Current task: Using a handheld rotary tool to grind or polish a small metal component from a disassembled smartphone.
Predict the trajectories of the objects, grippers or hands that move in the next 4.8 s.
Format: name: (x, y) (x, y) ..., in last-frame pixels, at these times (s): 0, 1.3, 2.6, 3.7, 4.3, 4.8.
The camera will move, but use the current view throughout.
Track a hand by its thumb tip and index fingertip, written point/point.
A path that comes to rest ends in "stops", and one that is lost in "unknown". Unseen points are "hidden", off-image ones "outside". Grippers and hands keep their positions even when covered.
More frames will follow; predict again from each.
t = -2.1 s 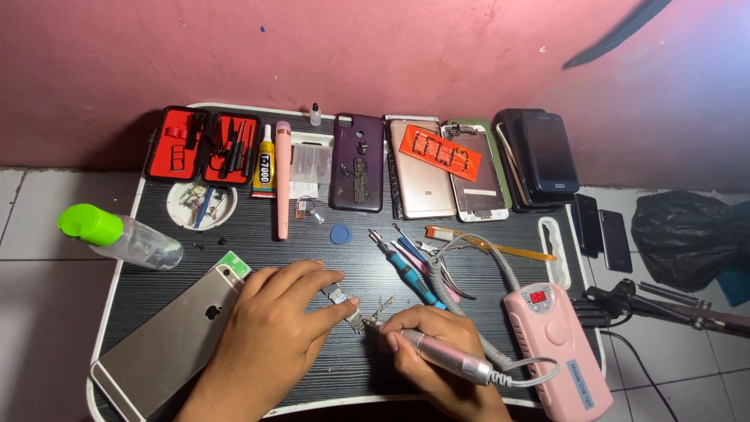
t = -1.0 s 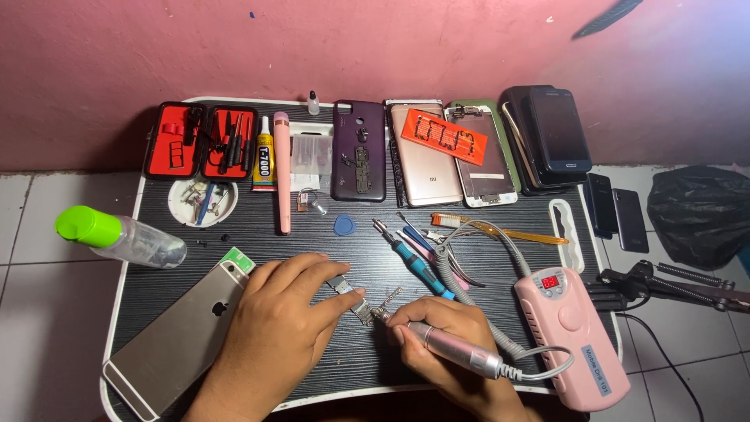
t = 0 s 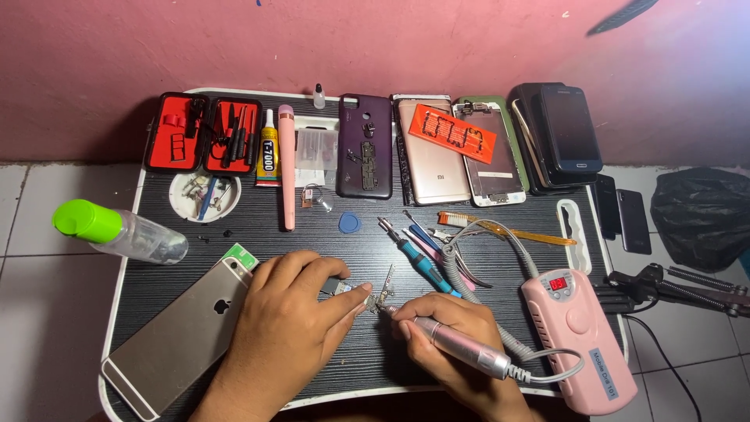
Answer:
right hand: (400, 327)/(396, 323) (400, 326)/(398, 329) (400, 328)/(398, 330) (401, 326)/(399, 334) (406, 325)/(404, 330) (409, 329)/(405, 336)

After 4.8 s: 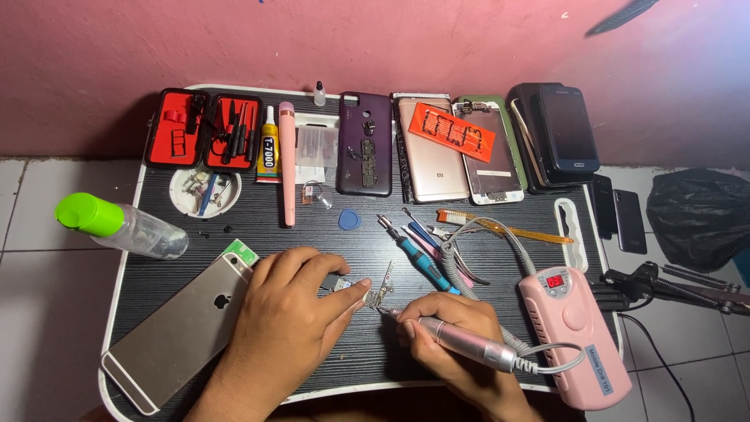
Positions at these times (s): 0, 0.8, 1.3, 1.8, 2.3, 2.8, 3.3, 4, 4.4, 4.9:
small phone logic board with metal shields: (350, 288) (350, 287) (354, 279) (354, 276) stops

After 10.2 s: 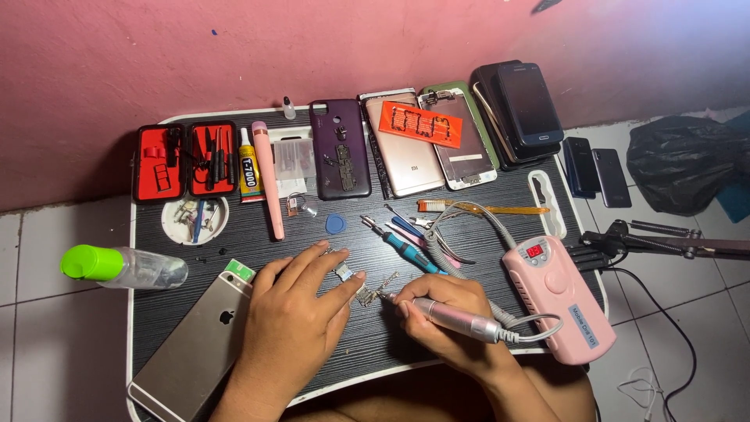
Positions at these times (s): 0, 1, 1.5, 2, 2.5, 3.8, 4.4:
pink and silver rotary tool handpiece: (454, 320) (440, 335) (438, 340) stops
left hand: (344, 298)/(362, 279) (357, 306)/(357, 285) (355, 307)/(357, 286) (355, 307)/(357, 286) (356, 307)/(358, 285) (355, 307)/(359, 286) (350, 310)/(364, 296)
right hand: (400, 306)/(399, 307) (397, 315)/(402, 300) (391, 318)/(398, 305) stops

